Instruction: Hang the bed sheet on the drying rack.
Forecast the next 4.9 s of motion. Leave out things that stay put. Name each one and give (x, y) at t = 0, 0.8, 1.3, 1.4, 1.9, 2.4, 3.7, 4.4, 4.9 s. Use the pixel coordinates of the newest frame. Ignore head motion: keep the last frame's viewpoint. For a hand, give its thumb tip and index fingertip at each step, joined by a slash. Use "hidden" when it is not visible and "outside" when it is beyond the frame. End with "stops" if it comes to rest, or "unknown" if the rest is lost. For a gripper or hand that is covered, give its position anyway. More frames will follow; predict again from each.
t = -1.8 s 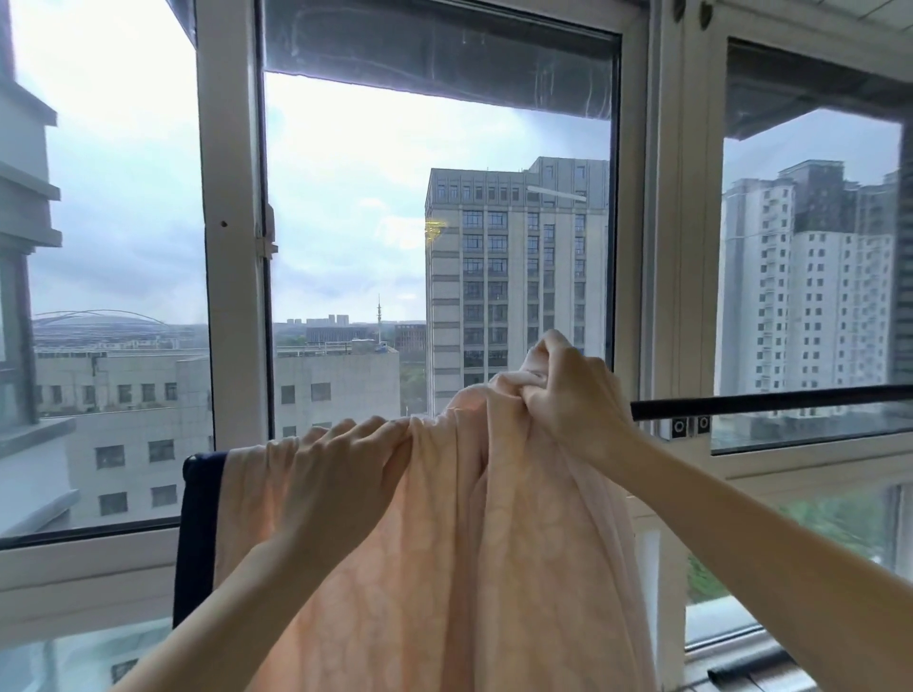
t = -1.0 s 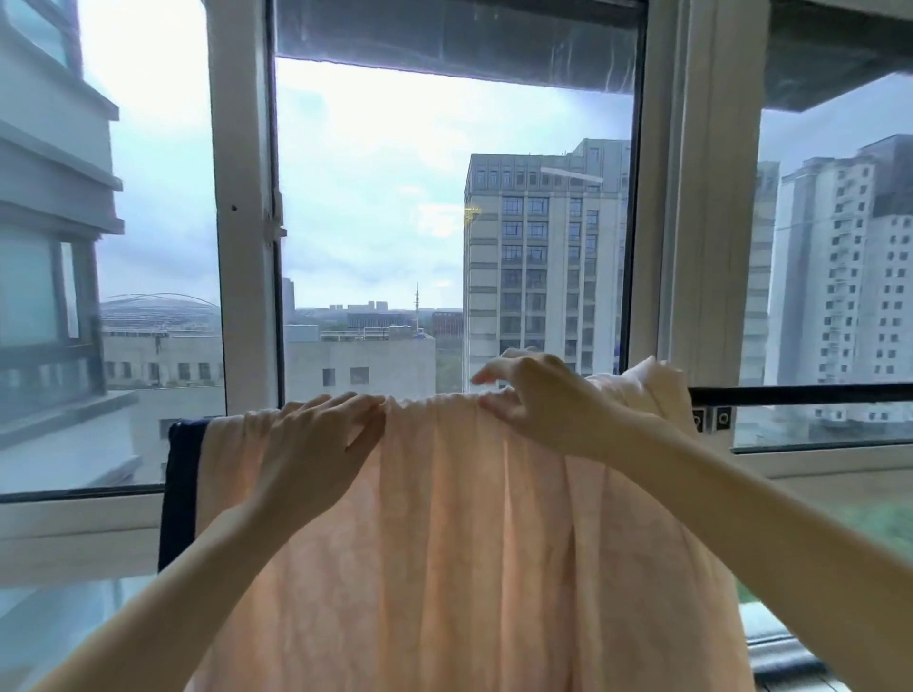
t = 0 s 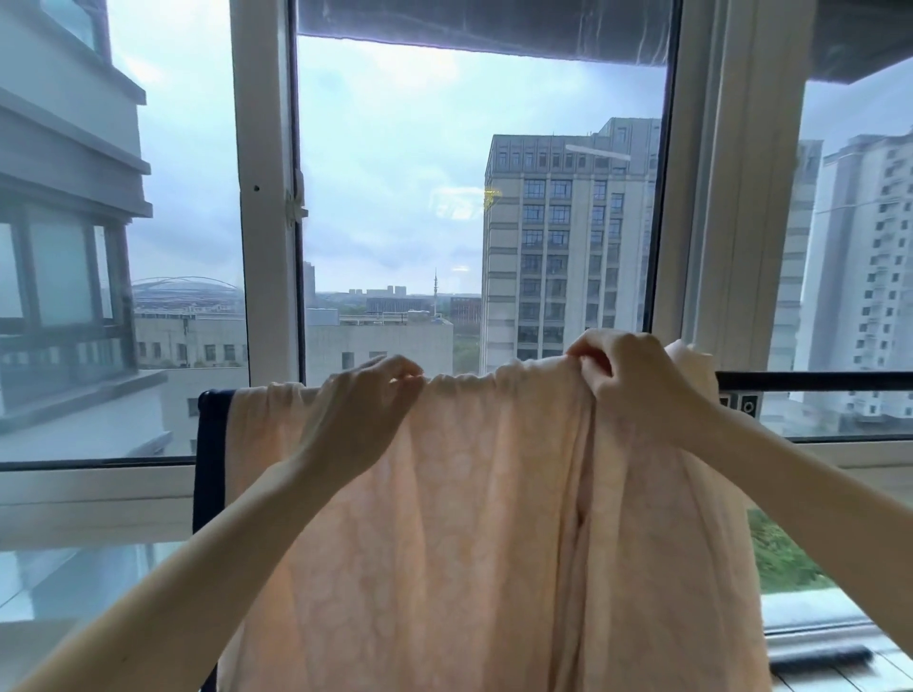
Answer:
peach bed sheet with navy trim: (485, 528) (508, 508) (551, 513) (550, 511) (517, 509) (530, 495) (651, 509) (681, 504) (652, 495)
left hand: (424, 372)/(420, 372) (472, 346)/(479, 350) (570, 374)/(558, 362) (559, 375)/(552, 362) (511, 367)/(513, 370) (555, 325)/(557, 327) (711, 359)/(701, 369) (844, 410)/(755, 362) (750, 392)/(748, 355)
right hand: (582, 357)/(565, 357) (632, 364)/(628, 362) (691, 358)/(692, 367) (681, 360)/(679, 361) (584, 374)/(582, 369) (689, 348)/(689, 354) (839, 371)/(813, 356) (822, 386)/(782, 365) (788, 368)/(766, 336)

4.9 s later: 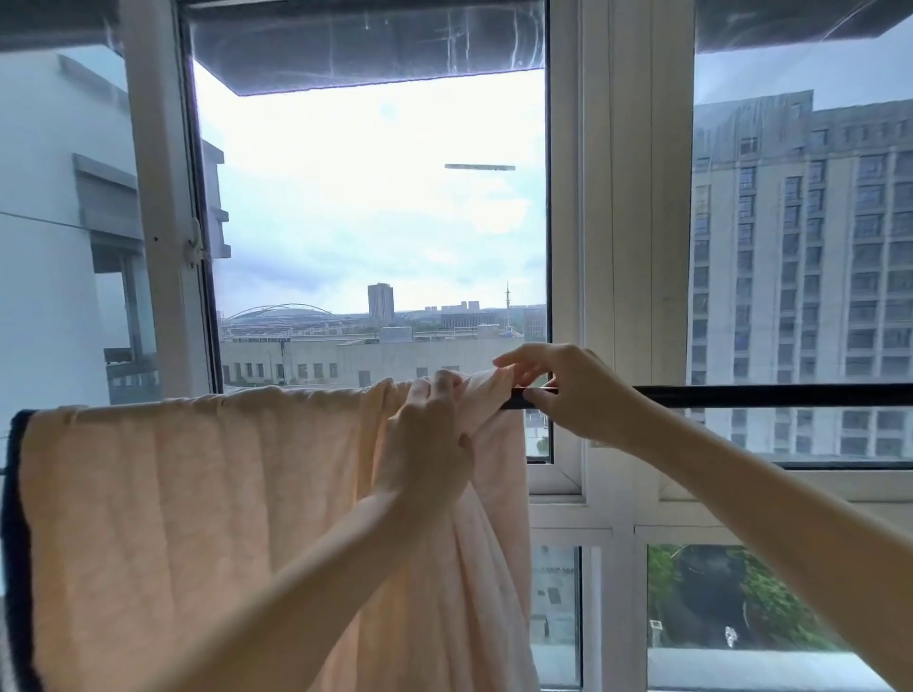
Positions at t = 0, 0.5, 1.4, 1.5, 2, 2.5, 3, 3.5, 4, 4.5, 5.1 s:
peach bed sheet with navy trim: (278, 521) (252, 533) (240, 513) (238, 516) (250, 515) (250, 521) (270, 520) (362, 531) (340, 527) (403, 519) (402, 516)
left hand: (457, 416)/(460, 377) (383, 410)/(402, 372) (340, 373)/(342, 396) (334, 370)/(343, 393) (332, 371)/(336, 391) (336, 370)/(341, 390) (389, 359)/(377, 382) (485, 388)/(496, 373) (415, 386)/(418, 385) (490, 346)/(495, 354) (423, 376)/(422, 377)
right hand: (524, 389)/(496, 356) (435, 376)/(442, 388) (373, 343)/(364, 340) (360, 369)/(361, 361) (373, 351)/(375, 348) (376, 364)/(375, 365) (480, 309)/(466, 322) (565, 369)/(578, 386) (485, 386)/(486, 386) (573, 358)/(574, 364) (527, 382)/(523, 373)

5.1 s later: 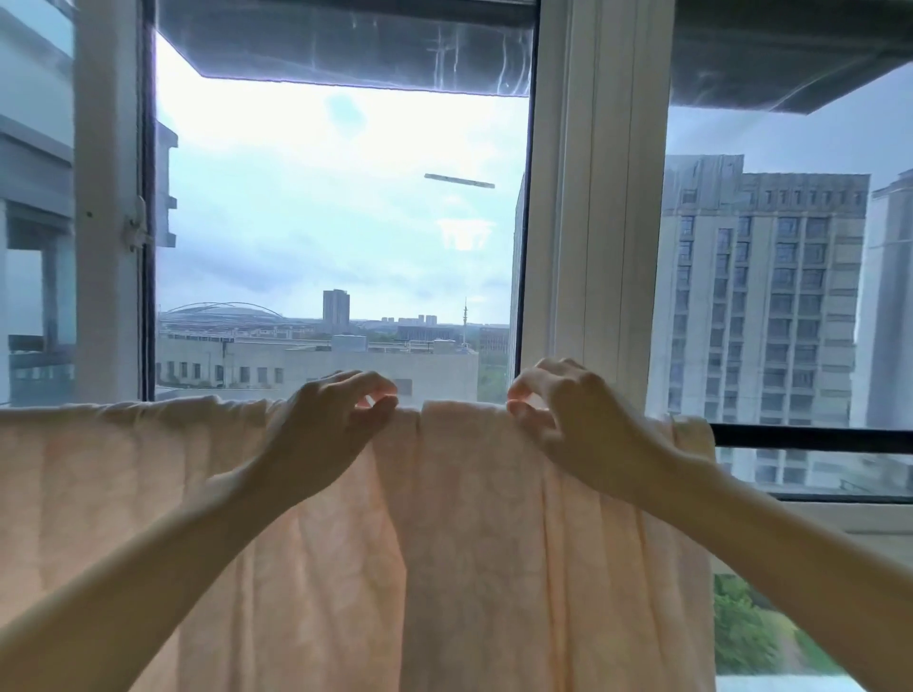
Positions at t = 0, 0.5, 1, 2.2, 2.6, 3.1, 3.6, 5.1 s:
peach bed sheet with navy trim: (364, 549) (339, 553) (389, 539) (340, 673) (347, 623) (365, 557) (432, 552) (499, 580)
left hand: (397, 392)/(395, 392) (341, 384)/(337, 410) (331, 374)/(333, 400) (358, 404)/(362, 408) (354, 341)/(359, 357) (396, 386)/(407, 387) (479, 423)/(476, 420) (496, 444)/(487, 422)
right hand: (509, 405)/(504, 395) (456, 394)/(465, 401) (591, 379)/(597, 386) (425, 419)/(438, 415) (430, 339)/(438, 346) (470, 391)/(470, 415) (553, 409)/(553, 418) (570, 441)/(562, 405)

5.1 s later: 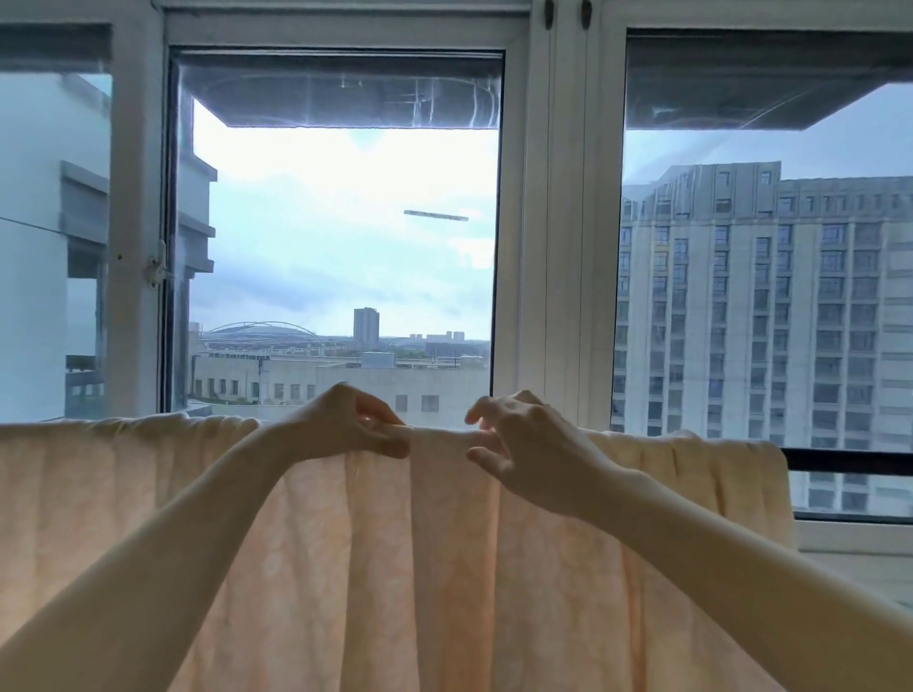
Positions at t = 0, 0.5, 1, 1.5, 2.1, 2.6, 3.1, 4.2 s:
peach bed sheet with navy trim: (399, 564) (398, 562) (418, 561) (412, 568) (407, 555) (393, 509) (410, 498) (601, 574)
left hand: (410, 450)/(409, 432) (396, 410)/(389, 421) (395, 411)/(391, 409) (428, 430)/(426, 429) (431, 416)/(446, 399) (533, 428)/(512, 441) (516, 418)/(497, 443) (532, 421)/(520, 454)
right hand: (466, 449)/(466, 418) (510, 433)/(511, 437) (573, 418)/(580, 427) (567, 419)/(568, 426) (568, 419)/(571, 427) (573, 421)/(579, 436) (607, 423)/(610, 440) (761, 442)/(771, 453)

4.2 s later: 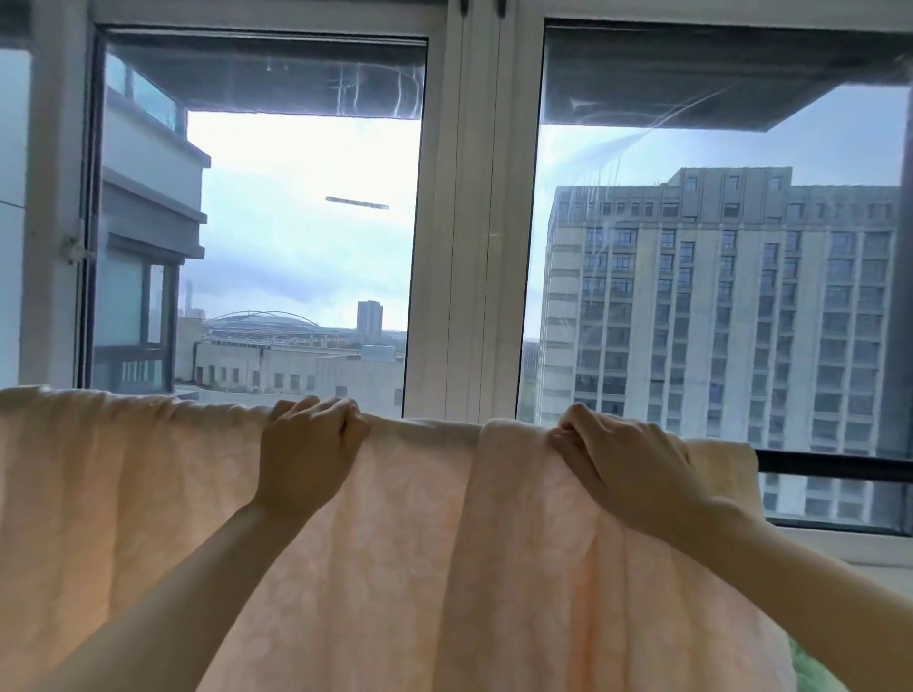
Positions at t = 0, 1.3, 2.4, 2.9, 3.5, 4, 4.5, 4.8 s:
peach bed sheet with navy trim: (378, 556) (398, 540) (392, 579) (383, 641) (389, 636) (380, 614) (436, 594) (511, 605)
left hand: (349, 404)/(345, 438) (406, 401)/(410, 416) (391, 393)/(397, 405) (434, 420)/(428, 418) (410, 467)/(419, 442) (468, 453)/(475, 427) (559, 437)/(548, 427) (584, 426)/(565, 439)
right hand: (551, 431)/(571, 443) (601, 412)/(602, 438) (589, 404)/(594, 419) (577, 442)/(587, 449) (572, 489)/(566, 473) (591, 468)/(577, 440) (617, 441)/(614, 435) (687, 427)/(667, 433)

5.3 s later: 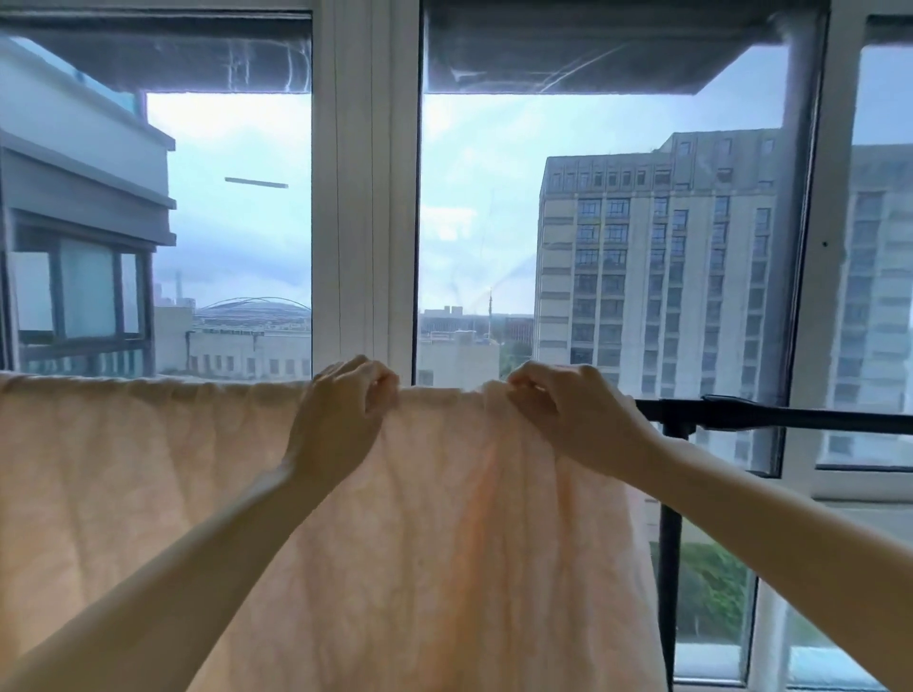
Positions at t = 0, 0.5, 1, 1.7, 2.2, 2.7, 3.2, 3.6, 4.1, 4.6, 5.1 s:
peach bed sheet with navy trim: (335, 542) (360, 543) (358, 536) (366, 526) (364, 515) (373, 516) (363, 525) (344, 535) (325, 547) (297, 544) (280, 574)
left hand: (392, 373)/(396, 388) (429, 395)/(432, 395) (437, 403)/(428, 395) (466, 397)/(463, 392) (437, 371)/(447, 376) (473, 398)/(472, 379) (481, 406)/(471, 394) (448, 381)/(450, 382) (473, 410)/(482, 404) (571, 438)/(522, 397) (471, 379)/(469, 379)
right hand: (512, 384)/(508, 387) (522, 405)/(509, 394) (519, 406)/(500, 393) (564, 385)/(602, 422) (595, 350)/(591, 375) (614, 368)/(606, 379) (548, 381)/(578, 404) (592, 323)/(585, 348) (582, 411)/(570, 412) (542, 406)/(546, 408) (502, 415)/(488, 385)

